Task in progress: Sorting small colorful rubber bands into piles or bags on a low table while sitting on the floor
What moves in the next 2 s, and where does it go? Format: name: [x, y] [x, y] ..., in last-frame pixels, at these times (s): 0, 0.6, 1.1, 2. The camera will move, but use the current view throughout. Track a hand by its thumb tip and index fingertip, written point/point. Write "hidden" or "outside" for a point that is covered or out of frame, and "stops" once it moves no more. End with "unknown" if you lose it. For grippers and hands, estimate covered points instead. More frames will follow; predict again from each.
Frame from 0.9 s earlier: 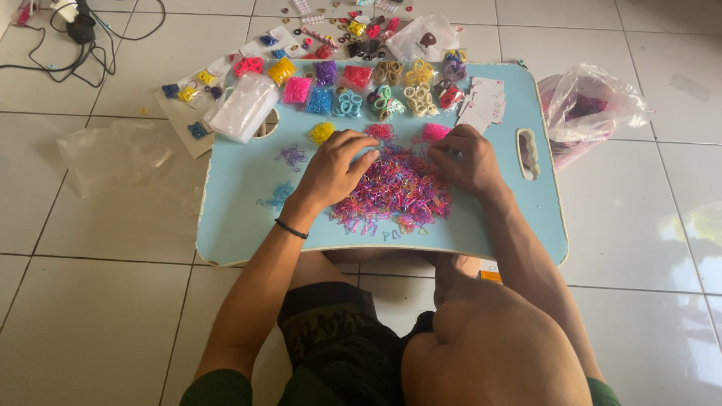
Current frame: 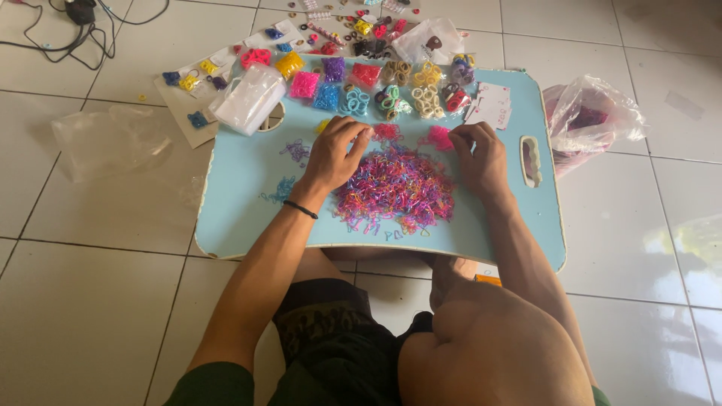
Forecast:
right hand: [450, 135]/[453, 133] [436, 151]/[434, 167] [433, 169]/[434, 158] [439, 164]/[440, 157]

